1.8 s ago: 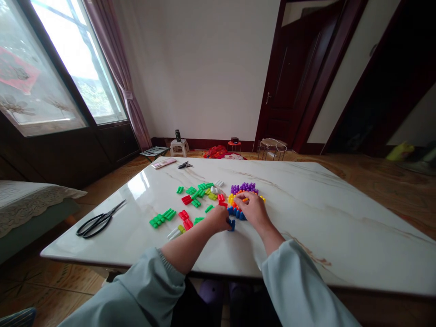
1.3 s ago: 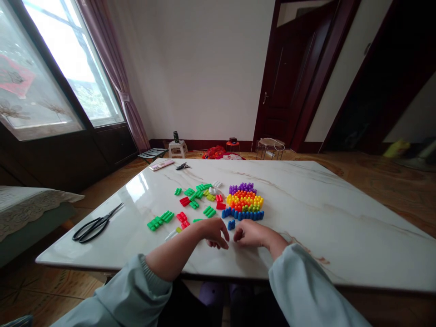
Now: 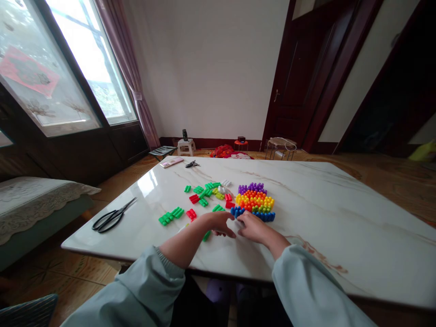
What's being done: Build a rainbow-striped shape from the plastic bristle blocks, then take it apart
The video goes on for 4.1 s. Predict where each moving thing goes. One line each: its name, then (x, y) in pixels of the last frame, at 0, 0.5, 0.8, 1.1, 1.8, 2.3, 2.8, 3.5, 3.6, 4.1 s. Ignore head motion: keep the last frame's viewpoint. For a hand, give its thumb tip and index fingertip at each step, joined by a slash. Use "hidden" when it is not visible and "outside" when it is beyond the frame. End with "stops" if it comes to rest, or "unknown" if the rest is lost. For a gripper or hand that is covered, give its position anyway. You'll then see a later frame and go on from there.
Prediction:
green plastic block: (166, 219) (166, 219) (166, 219) (166, 219) (166, 219) (166, 219) (166, 219) (166, 219) (164, 220) (187, 204)
left hand: (233, 240)/(235, 220) (183, 246)/(183, 243) (183, 255)/(189, 250) (197, 227)/(200, 226) (229, 191)/(231, 181) (226, 191)/(229, 185) (220, 184)/(218, 186) (188, 204)/(188, 195) (172, 223)/(178, 203) (185, 209)/(187, 200)
right hand: (239, 232)/(236, 224) (219, 259)/(210, 251) (204, 260)/(194, 253) (211, 234)/(203, 230) (218, 256)/(213, 254) (220, 259)/(209, 257) (219, 257)/(211, 254) (217, 263)/(211, 256) stops

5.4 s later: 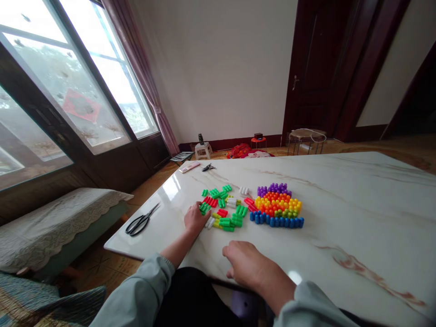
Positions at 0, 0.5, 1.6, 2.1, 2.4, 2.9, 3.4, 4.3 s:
green plastic block: hidden hidden (256, 198) (251, 194) (254, 192) (274, 188) (297, 194) (295, 197)
green plastic block: hidden hidden (249, 198) (245, 203) (250, 207) (240, 199) (237, 191) (248, 201)
green plastic block: (204, 208) (201, 197) (205, 194) stops
left hand: (208, 210)/(202, 205) (206, 197)/(205, 200) (250, 189)/(251, 203) (234, 190)/(245, 191) (255, 200)/(253, 189) (240, 190)/(242, 189) (234, 188)/(237, 189) (251, 205)/(244, 202)
right hand: (230, 274)/(225, 261) (229, 250)/(225, 236) (255, 200)/(256, 196) (253, 198)/(258, 195) (254, 197)/(259, 194) (276, 191)/(280, 190) (301, 196)/(303, 194) (301, 199)/(302, 197)

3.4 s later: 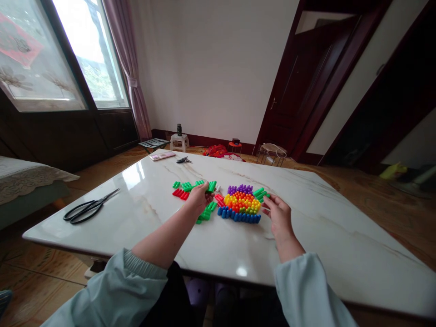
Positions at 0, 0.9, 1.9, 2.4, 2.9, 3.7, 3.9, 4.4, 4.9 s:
green plastic block: (261, 194) (259, 197) (263, 199) (261, 199) (249, 235) (231, 217) stops
green plastic block: (211, 186) (220, 196) (218, 200) (217, 192) (217, 225) (222, 217) (223, 214) stops
left hand: (209, 182)/(212, 184) (223, 199)/(215, 196) (219, 197)/(216, 197) (217, 192)/(214, 192) (218, 226)/(217, 220) (219, 219)/(220, 213) (219, 217)/(221, 211) (219, 215)/(220, 210) (220, 215)/(218, 208)
right hand: (263, 196)/(265, 195) (263, 199)/(264, 197) (266, 201)/(268, 200) (265, 201)/(266, 200) (254, 235)/(252, 231) (236, 221)/(235, 218) (237, 219)/(235, 216) (237, 217)/(236, 214) (252, 215)/(254, 212)

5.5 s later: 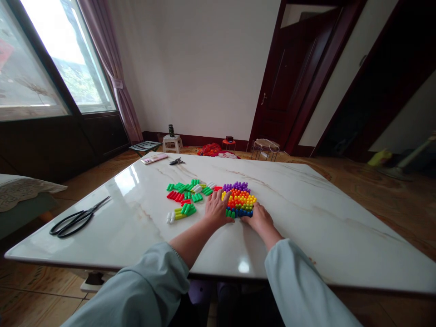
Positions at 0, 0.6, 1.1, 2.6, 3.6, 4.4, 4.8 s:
green plastic block: (189, 210) (189, 210) (189, 210) (221, 200) (245, 215) (240, 215) (237, 213)
small green plastic block: hidden hidden hidden hidden (210, 191) (213, 192) (221, 196)
left hand: (233, 221)/(231, 192) (237, 218)/(230, 191) (187, 219)/(191, 204) (227, 188)/(229, 194) (221, 187)/(219, 187) (216, 194)/(214, 187) (224, 199)/(222, 194)
right hand: (243, 217)/(253, 205) (242, 216)/(253, 203) (241, 204)/(249, 196) (222, 197)/(223, 193) (250, 216)/(249, 211) (243, 224)/(242, 221) (236, 215)/(235, 215)

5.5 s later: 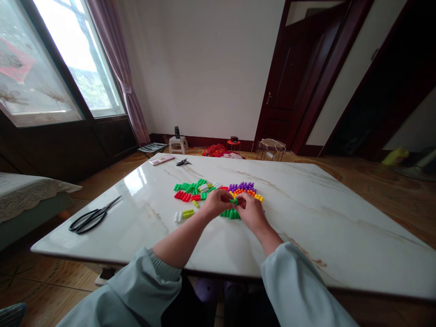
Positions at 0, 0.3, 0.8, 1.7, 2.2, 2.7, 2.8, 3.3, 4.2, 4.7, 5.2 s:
small green plastic block: (234, 202) (236, 201) (249, 199) (259, 217) (255, 215) stops
left hand: (235, 207)/(232, 201) (235, 204)/(233, 198) (223, 197)/(226, 195) (221, 197)/(224, 195) (220, 197)/(224, 195) (199, 193)/(204, 187) (194, 192)/(195, 184) (198, 188)/(196, 183) (202, 191)/(208, 182) (204, 195)/(210, 188) (202, 192)/(205, 188)
right hand: (236, 206)/(235, 200) (237, 205)/(235, 201) (251, 203)/(249, 199) (263, 220)/(261, 216) (259, 217)/(258, 214) (249, 214)/(250, 211) (239, 214)/(238, 212) (213, 222)/(213, 220) (211, 227)/(210, 222) stops

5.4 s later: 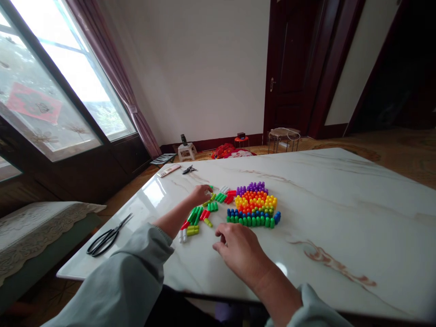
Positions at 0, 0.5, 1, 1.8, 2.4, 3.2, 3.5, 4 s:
left hand: (209, 197)/(212, 194) (225, 193)/(228, 184) (222, 191)/(224, 187) (235, 205)/(237, 191) (222, 209)/(225, 202) (233, 263)/(236, 243) stops
right hand: (216, 245)/(215, 238) (214, 251)/(215, 244) (214, 252)/(214, 244) (215, 261)/(212, 248) (227, 252)/(223, 241) (239, 269)/(247, 274) stops

